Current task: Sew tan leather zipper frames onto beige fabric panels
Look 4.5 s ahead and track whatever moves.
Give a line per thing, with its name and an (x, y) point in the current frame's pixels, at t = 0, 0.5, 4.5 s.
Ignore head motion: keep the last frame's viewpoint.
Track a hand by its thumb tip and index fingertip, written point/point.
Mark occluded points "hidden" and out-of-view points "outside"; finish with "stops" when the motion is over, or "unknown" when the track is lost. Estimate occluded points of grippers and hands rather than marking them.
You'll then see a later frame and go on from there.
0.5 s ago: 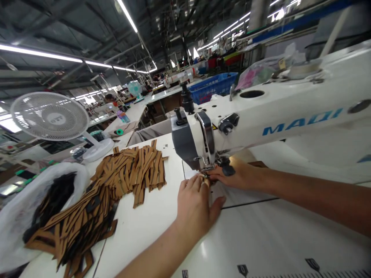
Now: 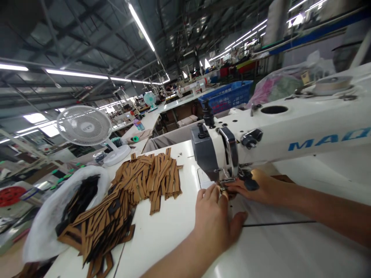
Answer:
beige fabric panel with tan zipper frame: (261, 173) (256, 174) (291, 232)

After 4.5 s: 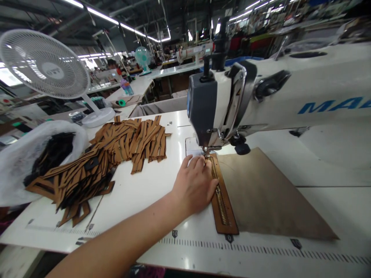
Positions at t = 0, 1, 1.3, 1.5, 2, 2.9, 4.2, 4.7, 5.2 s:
beige fabric panel with tan zipper frame: (258, 193) (257, 195) (244, 192) (250, 180) (252, 179) (238, 162) (246, 163) (243, 157) (245, 156)
small metal thread snips: hidden hidden (300, 207) (228, 216) (229, 206) hidden (223, 186) (217, 159) (219, 167)
left hand: (218, 181)/(212, 164) (217, 182)/(210, 166) (212, 181)/(210, 167) (207, 177)/(210, 170) (209, 173)/(208, 166) (219, 176)/(209, 175) (207, 183)/(214, 174) (206, 178)/(210, 171) (206, 178)/(209, 171)

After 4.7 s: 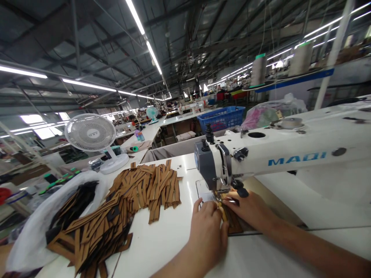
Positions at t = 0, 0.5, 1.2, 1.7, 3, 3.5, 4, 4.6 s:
beige fabric panel with tan zipper frame: (255, 199) (255, 198) (250, 197) (249, 191) (247, 191) (259, 226) (263, 237) (274, 245)
small metal thread snips: (232, 202) (235, 211) (241, 226) (234, 214) (233, 209) hidden hidden hidden
left hand: (225, 224)/(228, 216) (225, 224)/(227, 216) (223, 218)/(226, 219) (219, 208)/(220, 211) (215, 202)/(218, 205) (231, 225)/(226, 212) (234, 224)/(229, 216) (229, 221)/(230, 216)

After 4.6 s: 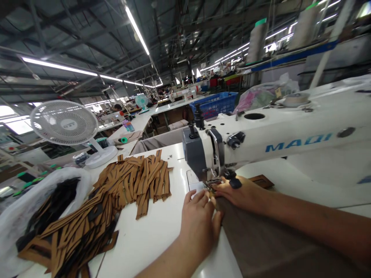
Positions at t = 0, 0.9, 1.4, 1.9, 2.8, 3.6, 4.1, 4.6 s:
beige fabric panel with tan zipper frame: (264, 232) (271, 233) (255, 229) (254, 225) outside outside hidden hidden
left hand: (219, 212)/(221, 206) (219, 208)/(220, 203) (219, 210)/(217, 205) (218, 211)/(220, 204) (257, 275)/(265, 267) outside unknown
right hand: (215, 191)/(213, 195) (215, 188)/(212, 189) (214, 188)/(212, 192) (213, 187)/(210, 190) outside/(281, 261) outside unknown

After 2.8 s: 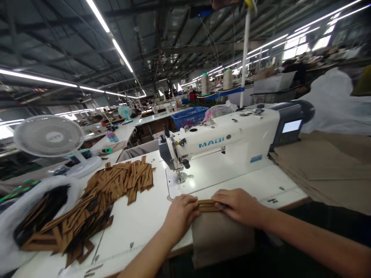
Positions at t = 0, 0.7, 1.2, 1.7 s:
beige fabric panel with tan zipper frame: (220, 230) (214, 252) (220, 255) (227, 258)
left hand: (198, 212)/(201, 207) (199, 224)/(197, 218) unknown
right hand: (219, 207)/(210, 204) (211, 215)/(221, 227) unknown

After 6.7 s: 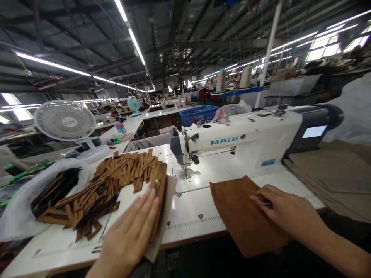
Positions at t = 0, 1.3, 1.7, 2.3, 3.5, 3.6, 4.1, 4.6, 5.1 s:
beige fabric panel with tan zipper frame: (159, 207) (159, 201) (169, 202) (178, 207) (177, 202) (177, 200) (177, 197) (176, 196) (176, 190)
brown leather panel: (246, 215) (220, 214) (218, 216) (221, 207) (214, 188) (214, 187) (214, 187) (213, 189) (211, 183)
small metal thread snips: (265, 202) (205, 197) (201, 192) (201, 187) (201, 185) (201, 185) (201, 186) (200, 185) (197, 180)
left hand: (145, 228)/(158, 206) (169, 206)/(173, 196) (177, 212)/(182, 197) (195, 205)/(195, 190) (200, 210)/(195, 192) (200, 210)/(195, 191) (200, 205)/(195, 188) (197, 198)/(193, 184) (194, 196)/(190, 181)
right hand: (253, 196)/(256, 198) (202, 194)/(193, 190) (196, 189)/(192, 191) (198, 184)/(193, 185) unknown

